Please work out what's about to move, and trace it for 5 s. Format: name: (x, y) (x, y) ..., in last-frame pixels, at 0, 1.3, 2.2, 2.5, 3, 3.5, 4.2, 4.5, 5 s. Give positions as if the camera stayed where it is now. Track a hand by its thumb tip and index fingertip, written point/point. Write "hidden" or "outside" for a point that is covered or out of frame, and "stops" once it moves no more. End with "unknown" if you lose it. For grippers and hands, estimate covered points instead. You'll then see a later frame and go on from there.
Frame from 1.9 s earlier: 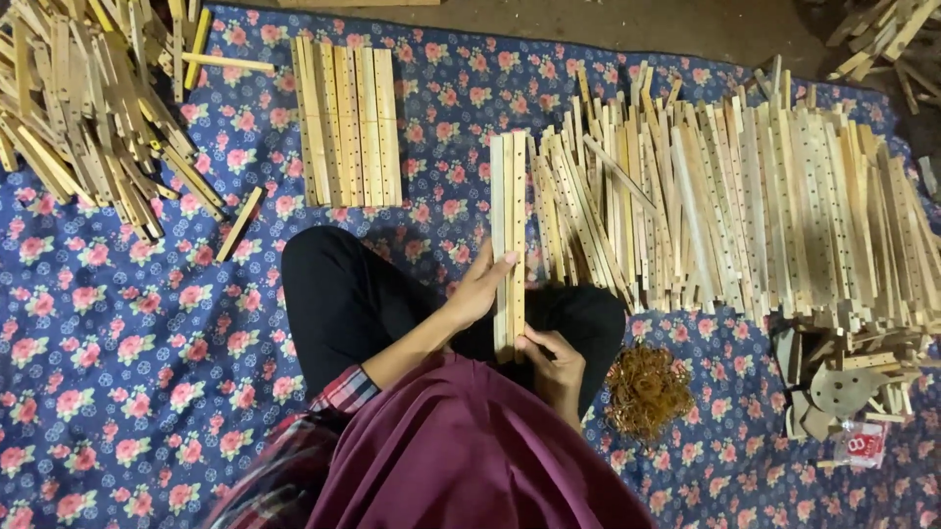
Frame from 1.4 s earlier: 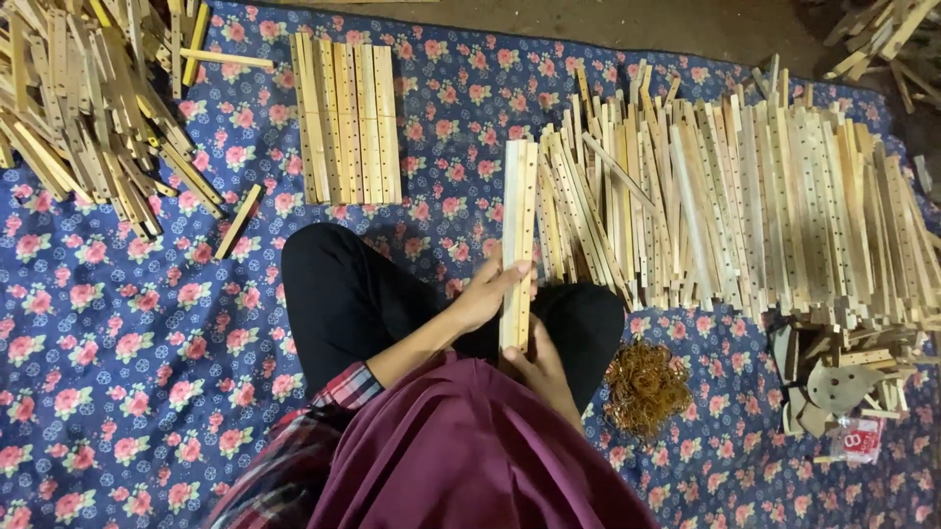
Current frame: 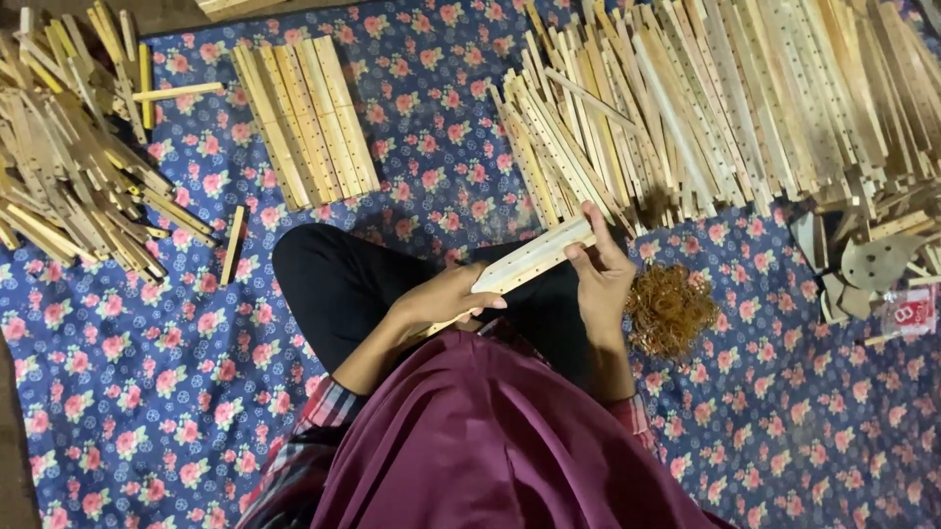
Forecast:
bundle of drilled wooden sticks: (510, 273) (501, 262) (493, 243) (471, 262) (483, 242) (498, 256) (457, 280) (507, 259) (526, 227)
thin rubber band: hidden hidden (506, 287) (505, 275) (504, 252) hidden hidden hidden (557, 184)
left hand: (502, 301)/(490, 293) (492, 272)/(496, 291) (491, 245)/(491, 279) (483, 264)/(463, 280) (479, 244)/(484, 255) (499, 260)/(496, 275) (482, 276)/(458, 288) (513, 261)/(508, 270) (511, 268)/(513, 269)
right hand: (563, 242)/(595, 205) (658, 248)/(663, 246) (528, 294)/(521, 304) (591, 249)/(603, 215) (490, 283)/(510, 294) (592, 210)/(611, 177) (543, 230)/(545, 223) (587, 176)/(572, 171) (557, 178)/(541, 178)

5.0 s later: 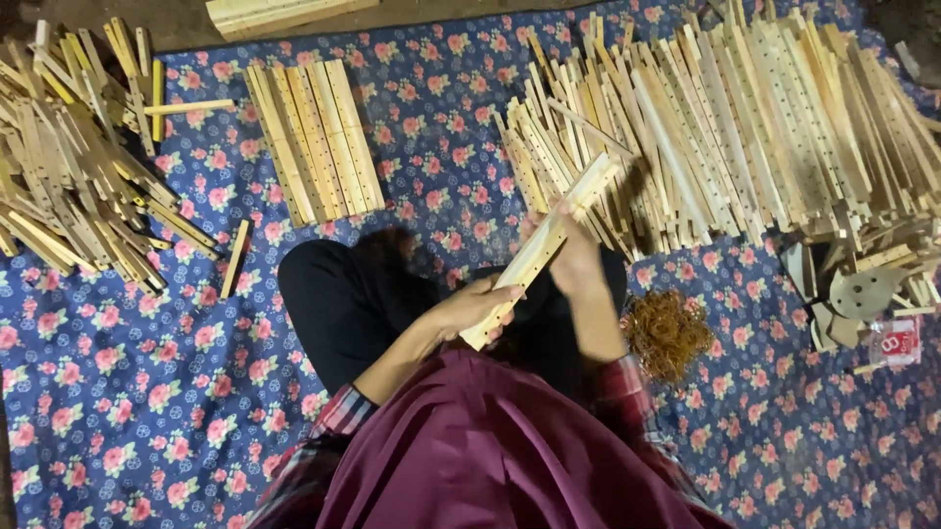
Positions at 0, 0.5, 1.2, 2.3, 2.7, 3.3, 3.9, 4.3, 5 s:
bundle of drilled wooden sticks: (540, 251) (546, 240) (541, 248) (406, 174) (298, 122) (279, 121) (299, 139) stops
thin rubber band: (566, 210) (556, 217) (547, 235) hidden hidden hidden hidden hidden hidden
left hand: (519, 290)/(520, 291) (526, 281)/(526, 287) (526, 289)/(525, 299) (415, 230)/(402, 232) (336, 191)/(316, 173) (337, 196)/(321, 182) (472, 271)/(476, 261) (487, 311)/(491, 303) (512, 257)/(506, 236)
right hand: (566, 204)/(550, 204) (543, 225)/(523, 228) (558, 226)/(522, 225) (402, 203)/(414, 190) (319, 166)/(329, 152) (305, 164)/(309, 143) (523, 246)/(529, 254) (582, 212)/(586, 205) (513, 279)/(511, 267)

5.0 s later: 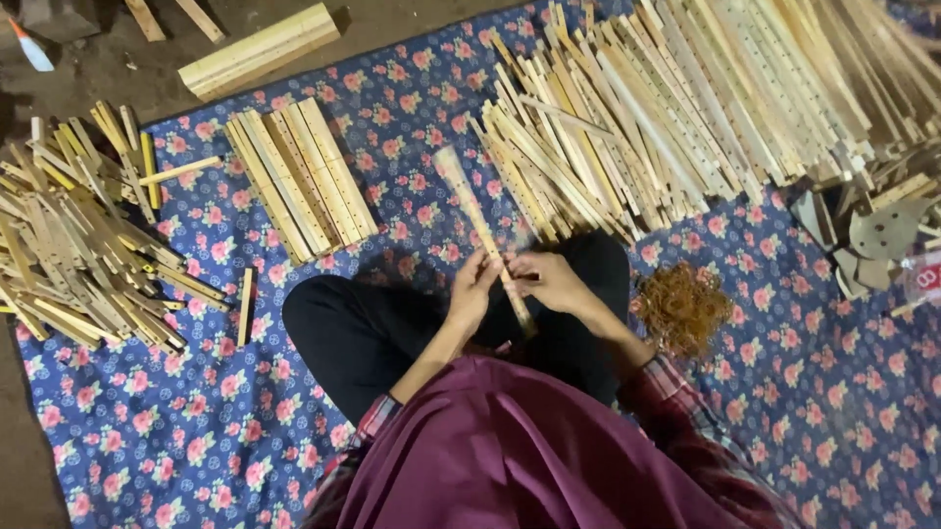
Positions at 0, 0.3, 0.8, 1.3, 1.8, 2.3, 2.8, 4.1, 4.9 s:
bundle of drilled wooden sticks: (487, 242) (456, 264) (452, 271) (486, 234) (480, 247) (471, 263) (463, 261) (486, 258) (460, 260)
left hand: (502, 263)/(495, 243) (460, 269)/(463, 259) (466, 285)/(464, 268) (499, 262)/(495, 238) (498, 262)/(492, 241) (476, 262)/(476, 249) (469, 262)/(468, 244) (499, 272)/(490, 248) (457, 231)/(471, 242)
right hand: (508, 285)/(506, 272) (570, 197)/(572, 193) (590, 196)/(590, 195) (512, 293)/(507, 279) (502, 307)/(501, 292) (526, 268)/(520, 256) (581, 204)/(589, 191) (493, 289)/(509, 277) (549, 216)/(547, 216)

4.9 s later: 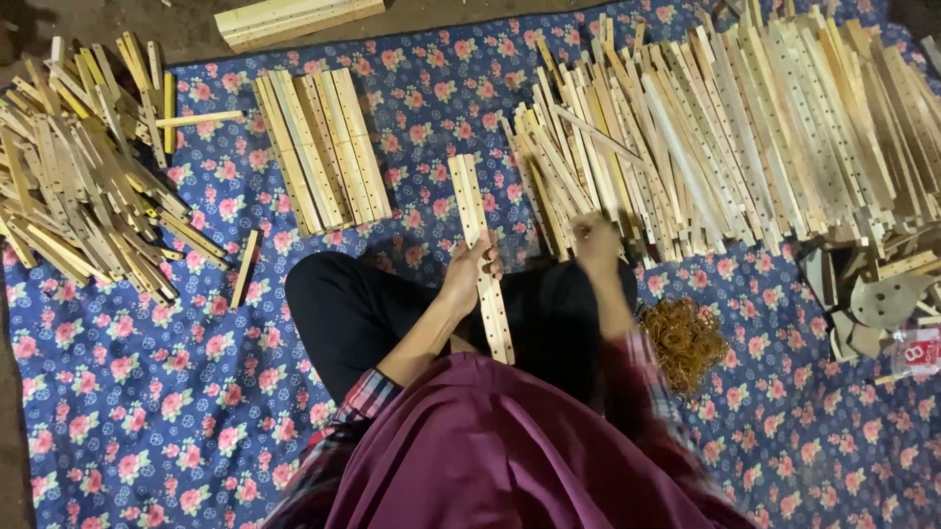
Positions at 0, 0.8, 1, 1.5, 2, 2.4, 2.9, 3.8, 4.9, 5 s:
bundle of drilled wooden sticks: (482, 259) (477, 241) (478, 240) (484, 240) (478, 248) (485, 252) (470, 272) (495, 304) (489, 215) (478, 216)
left hand: (484, 230)/(496, 243) (475, 208)/(485, 219) (488, 214)/(488, 222) (491, 215)/(494, 220) (475, 214)/(485, 222) (481, 220)/(492, 226) (464, 243)/(478, 243) (500, 285)/(507, 273) (497, 186)/(503, 196) (485, 189)/(490, 197)
right hand: (572, 227)/(570, 226) (492, 283)/(496, 272) (490, 283)/(497, 273) (494, 286)/(501, 273) (574, 228)/(585, 223) (573, 229)/(581, 225) (559, 211)/(578, 222) (513, 364)/(519, 348) (587, 198)/(586, 202) (587, 196)/(588, 204)

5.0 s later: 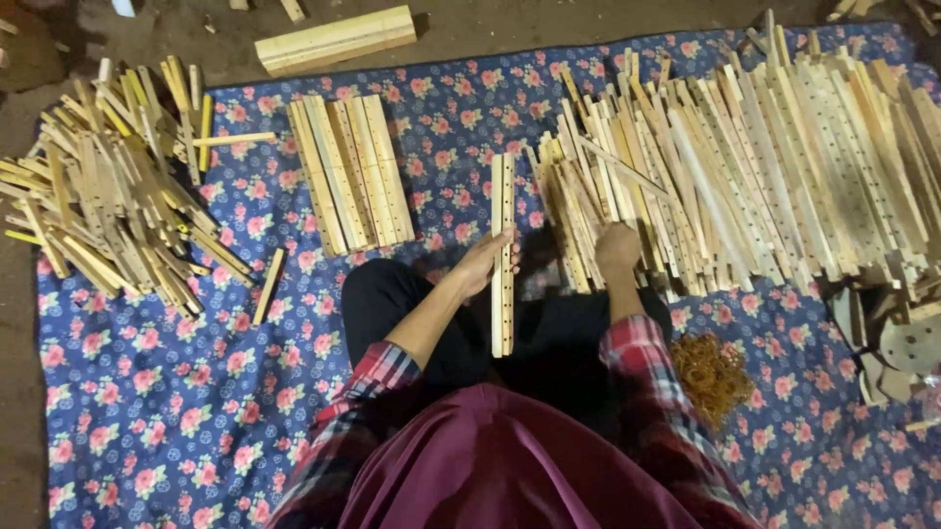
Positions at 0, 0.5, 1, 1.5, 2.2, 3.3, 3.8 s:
bundle of drilled wooden sticks: (503, 254) (507, 262) (514, 261) (511, 262) (547, 296) (550, 330) (560, 332)
left hand: (512, 229)/(515, 235) (504, 243)/(504, 246) (503, 246)/(504, 245) (506, 248)/(508, 250) (557, 318)/(555, 307) (571, 345)/(573, 336) (572, 347)/(561, 355)
right hand: (609, 235)/(609, 242) (508, 268)/(524, 245) (513, 275)/(527, 246) (513, 274)/(521, 246) (589, 257)/(614, 198) (642, 252)/(637, 243) (636, 269)/(661, 233)

